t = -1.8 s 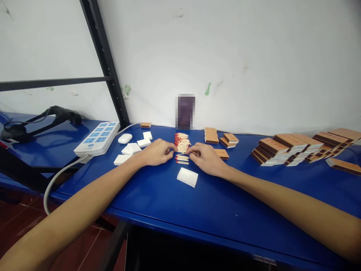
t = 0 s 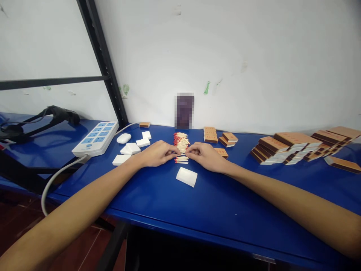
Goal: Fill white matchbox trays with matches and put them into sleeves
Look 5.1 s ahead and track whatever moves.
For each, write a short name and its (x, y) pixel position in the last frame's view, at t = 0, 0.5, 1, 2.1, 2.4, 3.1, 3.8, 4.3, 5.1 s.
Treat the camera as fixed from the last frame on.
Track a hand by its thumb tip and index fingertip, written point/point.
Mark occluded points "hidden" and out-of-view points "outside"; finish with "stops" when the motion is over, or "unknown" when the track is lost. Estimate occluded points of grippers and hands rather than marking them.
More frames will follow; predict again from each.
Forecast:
left hand: (176, 156)/(181, 158) (177, 155)/(176, 158) (177, 152)/(175, 155) (172, 148)/(173, 150) (172, 148)/(173, 150) (173, 151)/(175, 151) (167, 150)/(173, 151) (172, 151)/(171, 153) (178, 163)/(175, 161)
right hand: (187, 154)/(186, 156) (185, 156)/(185, 159) (189, 149)/(186, 151) (183, 153)/(182, 156) (182, 158)/(181, 162) (186, 152)/(182, 155) (184, 153)/(184, 157) (187, 151)/(187, 155) (182, 162)/(181, 164)

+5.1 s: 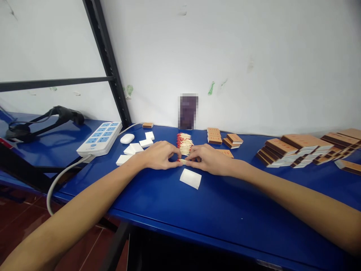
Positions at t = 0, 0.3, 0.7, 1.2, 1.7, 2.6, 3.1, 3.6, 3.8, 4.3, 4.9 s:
small bunch of red-tipped matches: (183, 162) (185, 161) (187, 160) (187, 159) (188, 159) (190, 175) (190, 175) (193, 176) (193, 177) (194, 181) (194, 181)
left hand: (182, 164)/(179, 162) (181, 163)/(177, 162) (184, 161)/(182, 159) (185, 160)/(182, 157) (184, 160)/(181, 156) (189, 182)/(186, 175) (189, 182)/(188, 176) (191, 185)/(190, 177) (191, 185)/(190, 178) (193, 184)/(193, 172) (175, 152)/(176, 152)
right hand: (186, 163)/(185, 165) (187, 163)/(187, 167) (190, 163)/(194, 165) (189, 161)/(192, 163) (192, 162)/(194, 163) (198, 176)/(205, 182) (194, 177)/(205, 183) (202, 176)/(205, 181) (200, 177)/(203, 183) (201, 162)/(201, 168) (190, 156)/(189, 157)

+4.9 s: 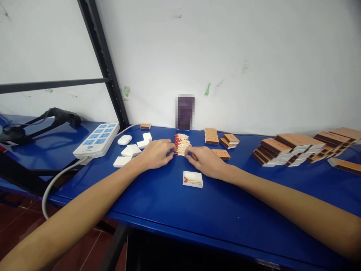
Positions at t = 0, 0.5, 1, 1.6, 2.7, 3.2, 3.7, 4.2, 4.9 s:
left hand: (172, 152)/(174, 153) (173, 154)/(173, 155) (174, 153)/(177, 154) (174, 154)/(173, 156) (176, 152)/(175, 153) (175, 153)/(174, 154) (173, 153)/(172, 154) (169, 153)/(168, 155) (178, 156)/(176, 160)
right hand: (188, 156)/(187, 157) (188, 157)/(186, 159) (188, 158)/(186, 155) (189, 158)/(186, 159) (189, 159)/(186, 160) (189, 159)/(186, 160) (189, 159)/(187, 161) (189, 155)/(188, 159) (192, 147)/(192, 149)

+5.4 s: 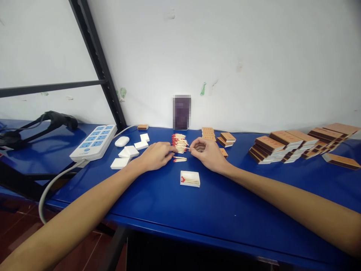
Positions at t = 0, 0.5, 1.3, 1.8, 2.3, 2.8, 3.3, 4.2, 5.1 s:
left hand: (173, 154)/(178, 153) (172, 154)/(179, 152) (173, 156)/(180, 153) (176, 158)/(179, 158) (172, 155)/(175, 158) (171, 156)/(181, 153) (166, 152)/(166, 155) (169, 152)/(173, 151) (171, 158)/(169, 161)
right hand: (190, 149)/(191, 149) (192, 148)/(185, 150) (192, 145)/(186, 145) (193, 145)/(186, 137) (188, 150)/(185, 149) (188, 150)/(185, 150) (187, 151)/(183, 152) (186, 154)/(182, 156) (185, 158)/(179, 157)

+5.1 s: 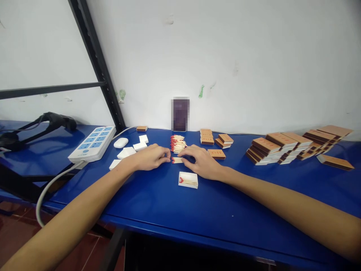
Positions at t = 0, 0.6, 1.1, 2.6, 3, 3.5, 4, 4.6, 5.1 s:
small bunch of red-tipped matches: (178, 160) (179, 161) (178, 161) (181, 160) (179, 160) (180, 160) (182, 160) (181, 161) (189, 178)
left hand: (171, 159)/(169, 163) (183, 148)/(180, 153) (174, 158)/(178, 154) (179, 161)/(176, 162) (179, 161)/(177, 160) (178, 161)/(176, 162) (173, 163)/(178, 162) (179, 163)/(177, 164) (187, 179)/(180, 181)
right hand: (185, 160)/(178, 159) (185, 155)/(183, 158) (184, 157)/(182, 160) (190, 161)/(190, 164) (185, 159)/(186, 162) (184, 161)/(187, 164) (185, 162)/(188, 165) (186, 164)/(188, 168) (195, 178)/(201, 183)

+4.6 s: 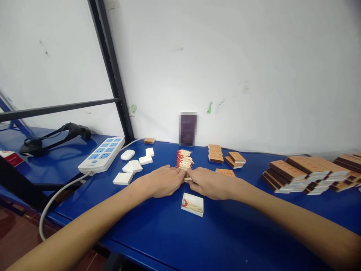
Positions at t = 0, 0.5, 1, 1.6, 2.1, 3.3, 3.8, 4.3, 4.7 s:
small bunch of red-tipped matches: (187, 178) (194, 199) (193, 200) (195, 203) stops
left hand: (184, 181)/(182, 181) (191, 202)/(184, 202) (190, 212)/(190, 201) (185, 178)/(185, 177) (180, 171)/(182, 169) (180, 171)/(180, 168) (181, 170)/(182, 169) (181, 172)/(181, 171) (180, 173)/(179, 169)
right hand: (192, 182)/(194, 187) (200, 201)/(207, 208) (201, 200)/(203, 207) (197, 172)/(193, 174) (196, 172)/(192, 169) (191, 168)/(191, 172) (192, 165)/(193, 171) (193, 165)/(193, 169) (192, 171)/(191, 175)

